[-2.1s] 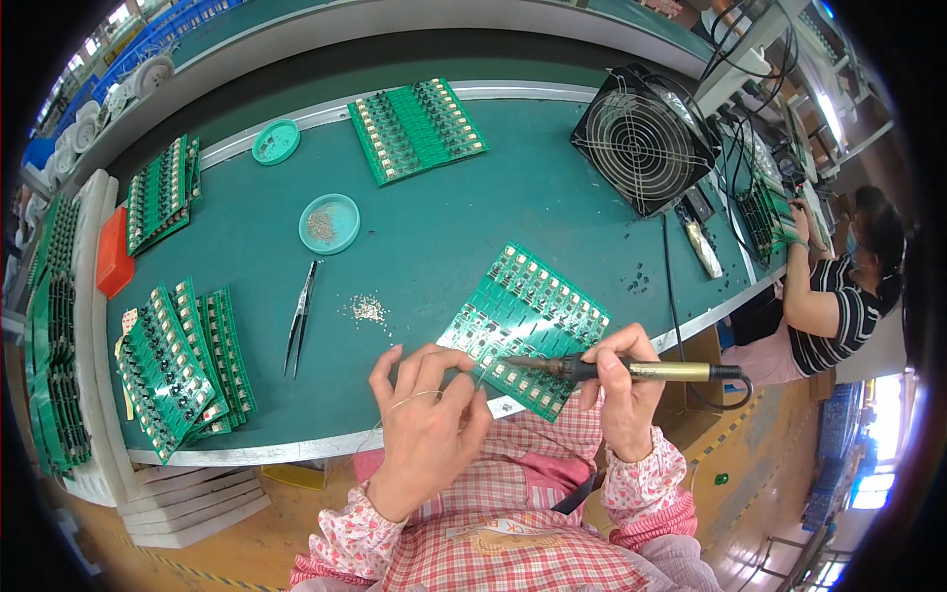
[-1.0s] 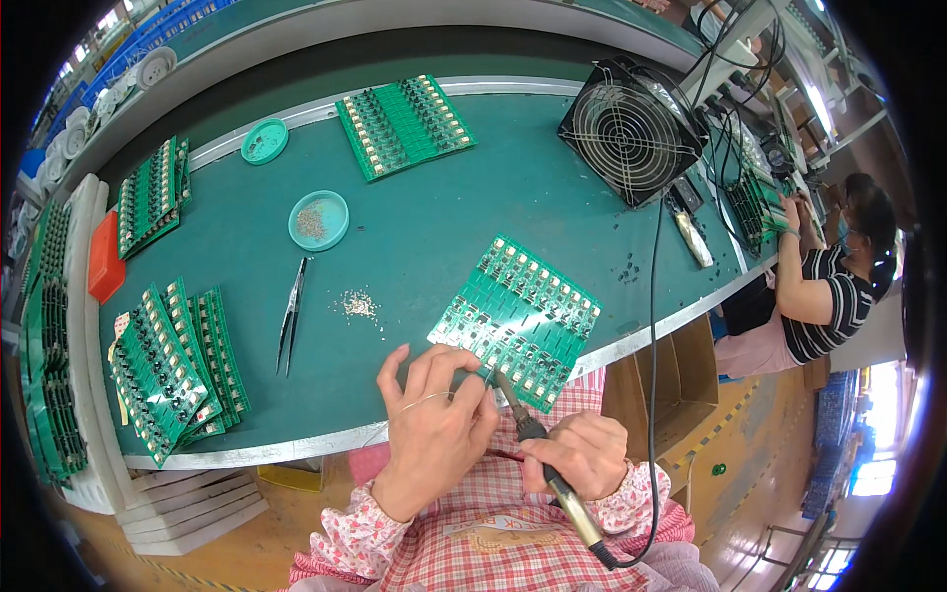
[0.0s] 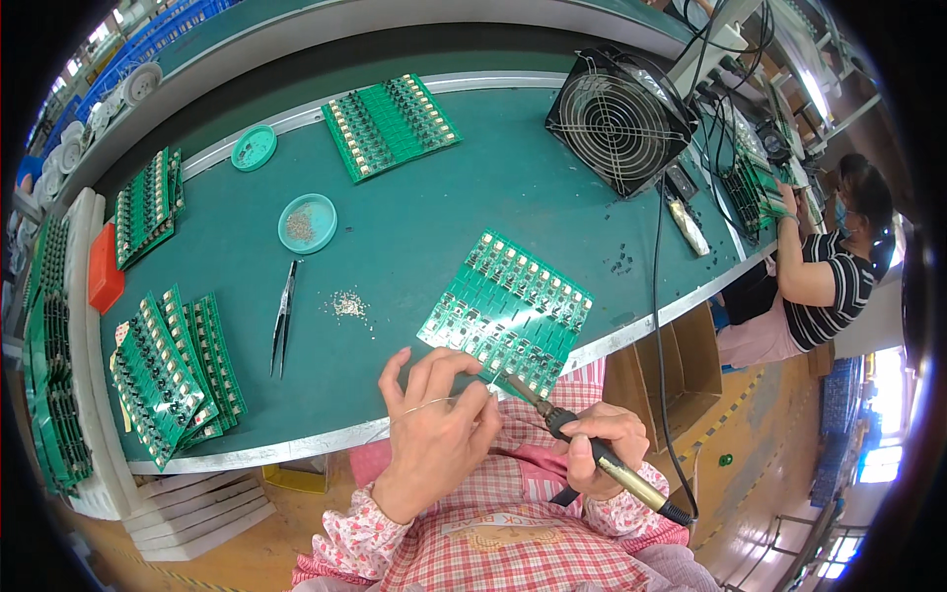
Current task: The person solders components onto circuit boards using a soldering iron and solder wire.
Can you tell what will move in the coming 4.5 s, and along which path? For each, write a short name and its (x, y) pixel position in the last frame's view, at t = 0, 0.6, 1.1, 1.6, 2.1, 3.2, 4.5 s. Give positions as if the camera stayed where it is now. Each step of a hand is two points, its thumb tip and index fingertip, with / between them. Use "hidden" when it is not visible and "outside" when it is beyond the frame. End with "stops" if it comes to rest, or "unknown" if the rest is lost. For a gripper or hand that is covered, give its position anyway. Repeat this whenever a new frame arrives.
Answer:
soldering iron with black and gold handle: (595, 450) (566, 467) (567, 466) (582, 472) (728, 274) (578, 399) (587, 449)
thin silver solder wire: (441, 398) (442, 395) (443, 392) (437, 397) (446, 400) (463, 440) (440, 424)
green circuit board panel: (506, 315) (506, 315) (506, 315) (506, 315) (506, 315) (506, 315) (483, 315)
left hand: (486, 404)/(478, 408) (486, 399)/(477, 404) (486, 397)/(477, 402) (482, 406)/(467, 414) (523, 410)/(485, 387) (508, 441)/(503, 440) (476, 418)/(475, 419)
right hand: (563, 438)/(574, 426) (541, 445)/(544, 441) (538, 447)/(545, 438) (551, 451)/(558, 445) (721, 258)/(718, 249) (554, 423)/(552, 414) (548, 442)/(563, 429)

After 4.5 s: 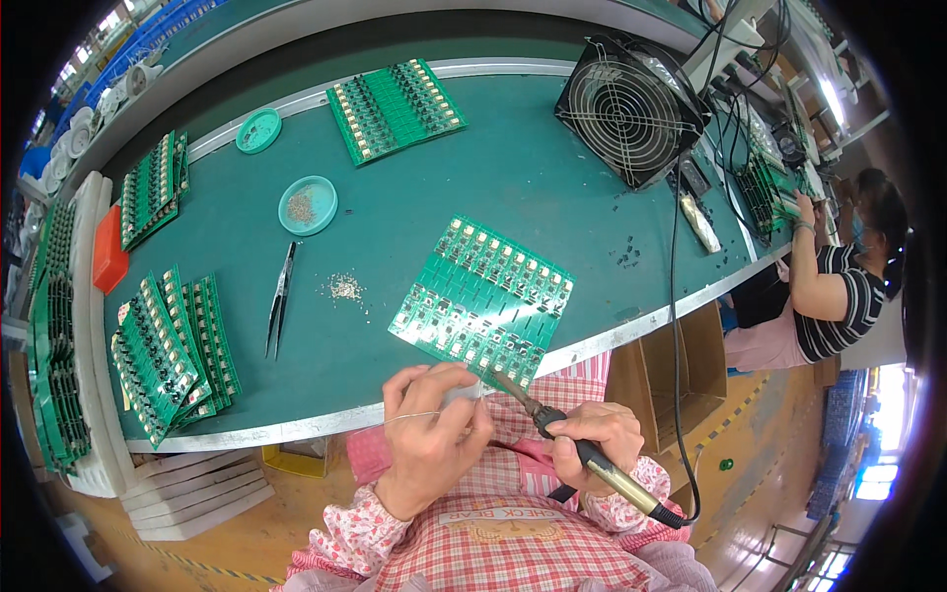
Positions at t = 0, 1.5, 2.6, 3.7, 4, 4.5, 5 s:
soldering iron with black and gold handle: (583, 447) (621, 374) (620, 426) (567, 473) (568, 473) (629, 385) (624, 371)
thin silver solder wire: (435, 413) (431, 403) (436, 407) (437, 398) (434, 398) (437, 396) (441, 391)
right hand: (544, 437)/(559, 425) (599, 353)/(597, 366) (598, 409)/(600, 407) (540, 450)/(542, 445) (544, 452)/(544, 447) (611, 364)/(604, 373) (593, 353)/(592, 364)

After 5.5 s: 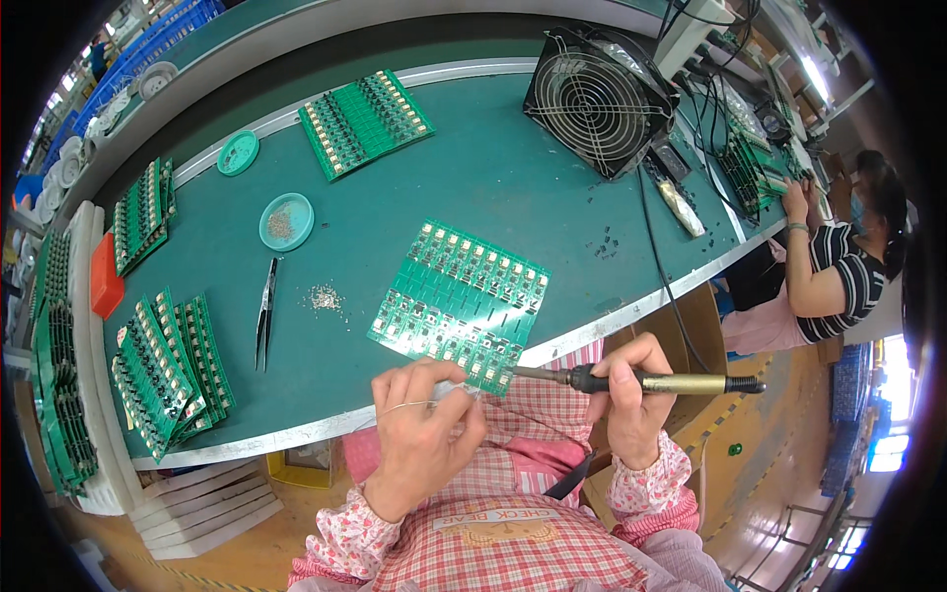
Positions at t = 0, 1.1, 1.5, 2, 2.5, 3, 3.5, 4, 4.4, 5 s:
soldering iron with black and gold handle: (633, 382) (553, 478) (617, 443) (612, 434) (583, 463) (627, 423) (619, 399) (542, 428) (506, 389) (607, 292)
thin silver solder wire: (425, 403) (436, 400) (437, 409) (446, 401) (446, 397) (440, 398) (384, 415) (348, 345) (324, 288) (366, 266)
green circuit board panel: (460, 305) (459, 302) (451, 303) (450, 303) (450, 303) (444, 302) (439, 312) (433, 314) (451, 312) (483, 296)
left hand: (470, 407)/(465, 410) (479, 409)/(473, 409) (482, 414)/(476, 414) (493, 406)/(487, 406) (490, 404)/(485, 403) (493, 393)/(477, 402) (435, 424)/(431, 424) (429, 447)/(423, 444) (382, 320)/(355, 329) (408, 320)/(379, 275)
right hand: (612, 361)/(606, 371) (526, 460)/(533, 450) (584, 437)/(587, 431) (588, 425)/(591, 417) (558, 446)/(564, 439) (606, 417)/(610, 406) (594, 399)/(593, 383) (516, 438)/(511, 433) (469, 414)/(491, 368) (564, 306)/(588, 256)

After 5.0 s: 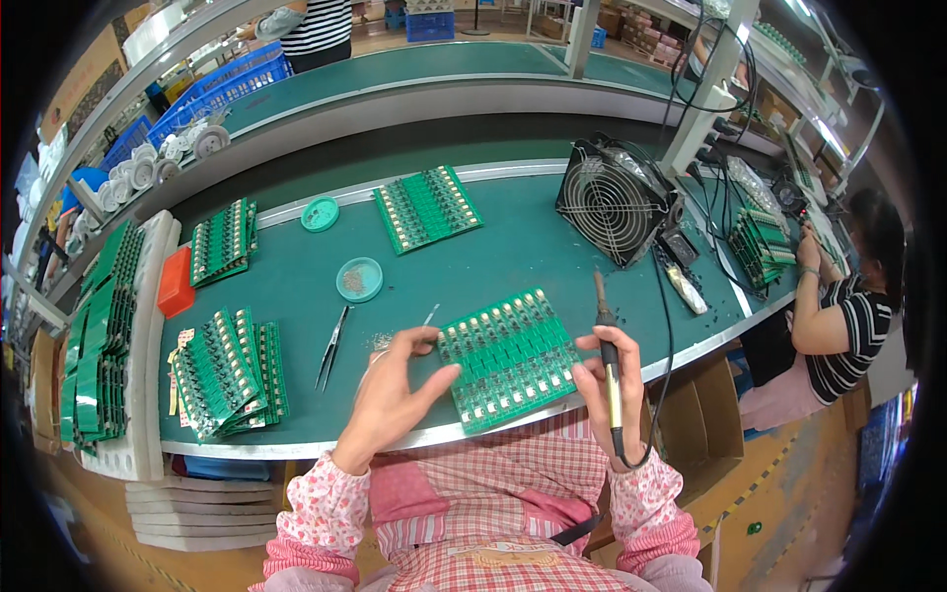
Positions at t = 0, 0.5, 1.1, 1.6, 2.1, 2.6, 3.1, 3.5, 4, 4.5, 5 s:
soldering iron with black and gold handle: (610, 360) (573, 320) (542, 355) (537, 415) (576, 376) (539, 444) (525, 446) (509, 459) (538, 452) (540, 451) (512, 477)
thin silver solder wire: (422, 326) (418, 387) (429, 433) (382, 435) (409, 439) (410, 436) (413, 436) (411, 438) (412, 436) stops
green circuit board panel: (511, 360) (494, 389) (494, 382) (498, 382) (505, 363) stops
left hand: (450, 371)/(431, 334) (448, 416)/(430, 394) (471, 433)/(466, 433) (428, 437)/(415, 443) (446, 429)/(437, 440) (445, 428)/(437, 436) (445, 428)/(438, 436) (446, 428)/(439, 435) stops
right hand: (575, 371)/(596, 330) (545, 340)/(556, 300) (520, 394)/(517, 363) (518, 438)/(511, 419) (550, 404)/(549, 367) (512, 435)/(517, 428) (497, 437)/(503, 429) (489, 449)/(489, 439) (504, 440)/(513, 434) (511, 441)/(520, 434) (506, 458)/(495, 451)

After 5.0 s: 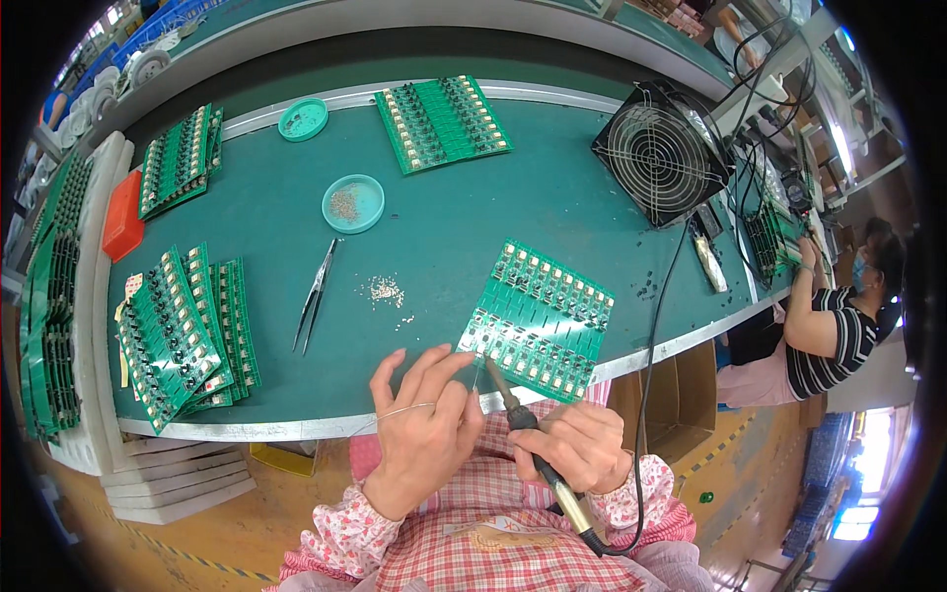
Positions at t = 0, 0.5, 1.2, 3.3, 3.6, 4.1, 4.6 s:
soldering iron with black and gold handle: (539, 459) (600, 437) (582, 439) (589, 456) (610, 450) (589, 445) (575, 455)
thin silver solder wire: (425, 404) (428, 407) (439, 405) (447, 405) stops
left hand: (464, 396)/(457, 405) (470, 399)/(461, 410) (476, 397)/(471, 403) (486, 403)/(479, 407) stops
right hand: (528, 434)/(522, 430) (568, 425)/(574, 416) (553, 427)/(562, 418) (556, 441)/(562, 436) (580, 439)/(586, 434) (565, 431)/(570, 425) (550, 441)/(555, 438)

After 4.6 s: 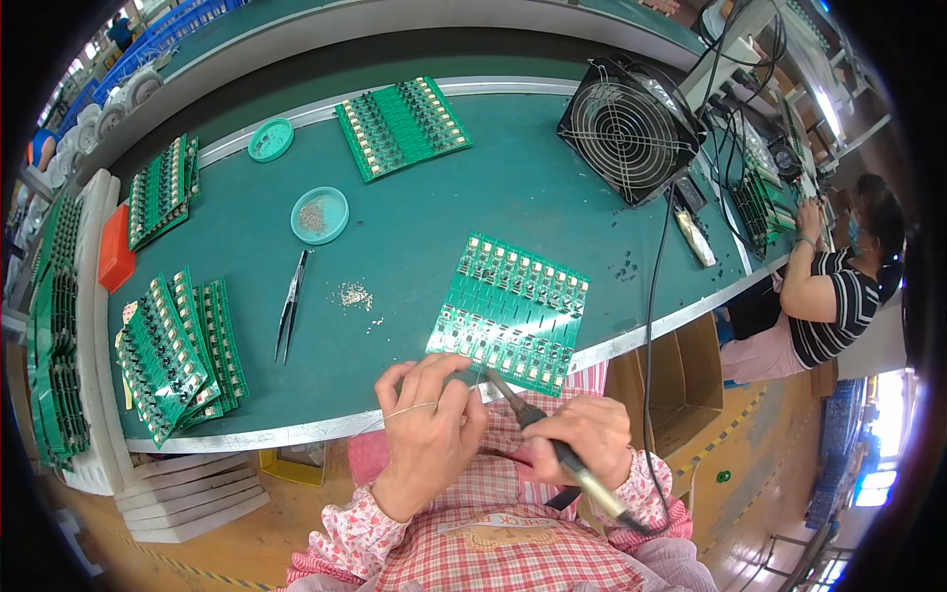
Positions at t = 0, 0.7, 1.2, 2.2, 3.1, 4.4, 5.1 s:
soldering iron with black and gold handle: (559, 447) (729, 189) (700, 353) (582, 439) (583, 456) (588, 441) (604, 444)
thin silver solder wire: (429, 404) (421, 407) (431, 410) (449, 406) (449, 406) (450, 402) (458, 402)
left hand: (469, 397)/(463, 399) (482, 394)/(459, 411) (475, 397)/(470, 402) (484, 395)/(481, 395) (482, 397)/(480, 395) (485, 393)/(480, 392) (498, 398)/(492, 395)
right hand: (533, 434)/(536, 431) (714, 173)/(714, 164) (686, 333)/(694, 326) (550, 428)/(559, 423) (555, 439)/(560, 434) (556, 432)/(569, 423) (571, 436)/(586, 424)

